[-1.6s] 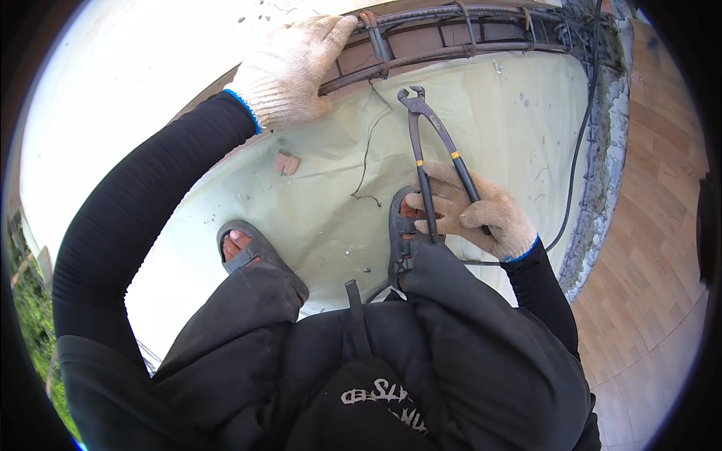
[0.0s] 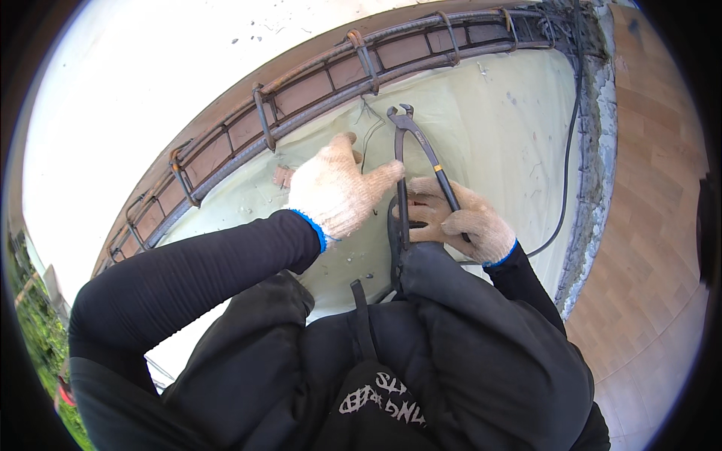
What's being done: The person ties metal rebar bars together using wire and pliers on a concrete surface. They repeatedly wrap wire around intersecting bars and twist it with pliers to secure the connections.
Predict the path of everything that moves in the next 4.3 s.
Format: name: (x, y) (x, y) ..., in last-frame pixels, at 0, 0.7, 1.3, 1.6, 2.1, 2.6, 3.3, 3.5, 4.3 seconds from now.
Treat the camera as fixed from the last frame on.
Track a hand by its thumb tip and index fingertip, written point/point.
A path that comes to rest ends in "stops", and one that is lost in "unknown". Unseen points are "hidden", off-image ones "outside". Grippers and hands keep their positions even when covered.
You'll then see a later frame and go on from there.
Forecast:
black-handled end-cutting pliers: (417, 167) (386, 160) (377, 150) (388, 159) (388, 172) (347, 133) (218, 46) (270, 66) (302, 90)
thin tie wire: (364, 152) (293, 137) (336, 162) (318, 154) (320, 173) (390, 144) stops
left hand: (390, 163)/(354, 147) (301, 100)/(295, 130) (352, 135)/(339, 157) (310, 159)/(303, 184) (310, 177)/(301, 188) (326, 119)/(322, 143) (188, 48)/(237, 38) (242, 63)/(279, 61) (266, 86)/(290, 77)
right hand: (452, 232)/(412, 187) (422, 219)/(375, 181) (396, 210)/(365, 185) (408, 213)/(381, 182) (408, 237)/(379, 202) (323, 183)/(303, 159) (367, 185)/(358, 172) (370, 182)/(361, 172) (372, 174)/(360, 163)

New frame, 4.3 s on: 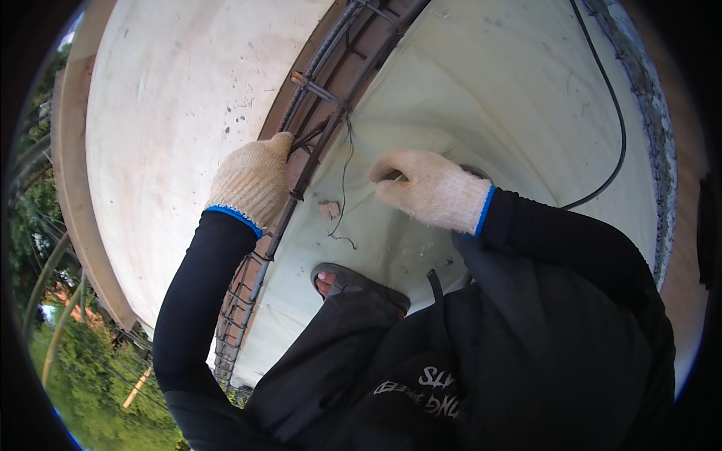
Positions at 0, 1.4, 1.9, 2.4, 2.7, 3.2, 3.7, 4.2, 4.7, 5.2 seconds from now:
black-handled end-cutting pliers: (293, 145) (297, 137) (301, 134) (300, 137) (293, 140) (286, 139) (300, 141) (313, 147) (303, 147) (300, 145)
thin tie wire: (344, 183) (344, 183) (339, 198) (344, 200) (349, 201) (353, 203) (353, 201) stops
left hand: (262, 163)/(279, 140) (271, 154)/(280, 143) (275, 148)/(279, 142) (277, 153)/(281, 144) (271, 159)/(274, 145) (270, 159)/(264, 153) (275, 161)/(274, 152) (300, 168)/(291, 169) (300, 170)/(294, 164) (295, 161)/(288, 159)
right hand: (386, 185)/(378, 175) (359, 166)/(364, 155) (341, 156)/(343, 163) (344, 158)/(345, 165) stops

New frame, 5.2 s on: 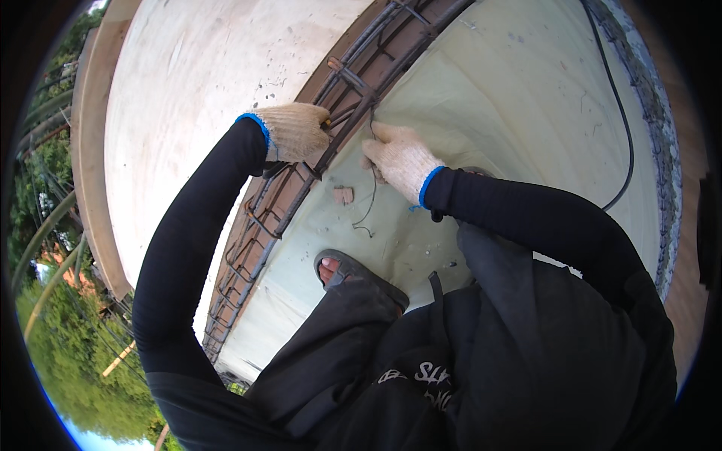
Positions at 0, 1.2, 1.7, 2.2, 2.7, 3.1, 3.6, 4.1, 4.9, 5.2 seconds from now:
black-handled end-cutting pliers: (326, 126) (319, 124) (321, 129) (300, 123) (388, 196) (462, 172) (433, 171) (431, 162) (430, 150) (421, 152)
thin tie wire: (375, 178) (379, 177) (377, 178) (381, 176) (353, 155) (353, 155) (386, 180) (361, 186) (405, 188) (411, 191)
left hand: (319, 140)/(312, 139) (306, 135)/(315, 135) (322, 140)/(315, 143) (287, 143)/(284, 148) (380, 219)/(397, 216) (412, 198)/(388, 198) (380, 157)/(387, 180) (362, 156)/(372, 184) (403, 154)/(400, 140) (417, 139)/(410, 130)
right hand: (367, 149)/(370, 156) (370, 149)/(369, 157) (368, 144)/(365, 154) (369, 148)/(368, 157) (414, 170)/(404, 170) (457, 184)/(436, 173) (440, 186)/(426, 166) (433, 182)/(413, 162) (448, 169)/(423, 153) (438, 171)/(410, 147)

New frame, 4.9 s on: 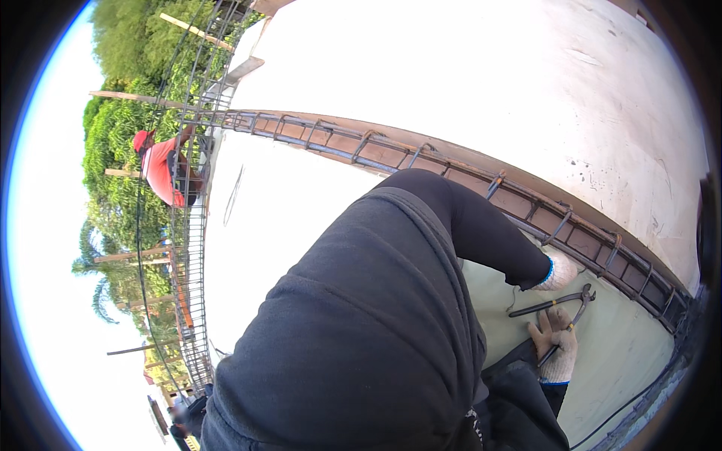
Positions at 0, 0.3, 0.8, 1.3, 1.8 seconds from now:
thin tie wire: (514, 295) (516, 302) (510, 301) (547, 277) (554, 261)
left hand: (541, 285)/(550, 279) (558, 296)/(561, 287) (544, 314)/(553, 309) (556, 273)/(556, 269) (572, 255)/(560, 260)
right hand: (554, 333)/(556, 307) (554, 328)/(558, 297) (557, 334)/(560, 296) (558, 335)/(558, 313) (564, 311)/(558, 288)

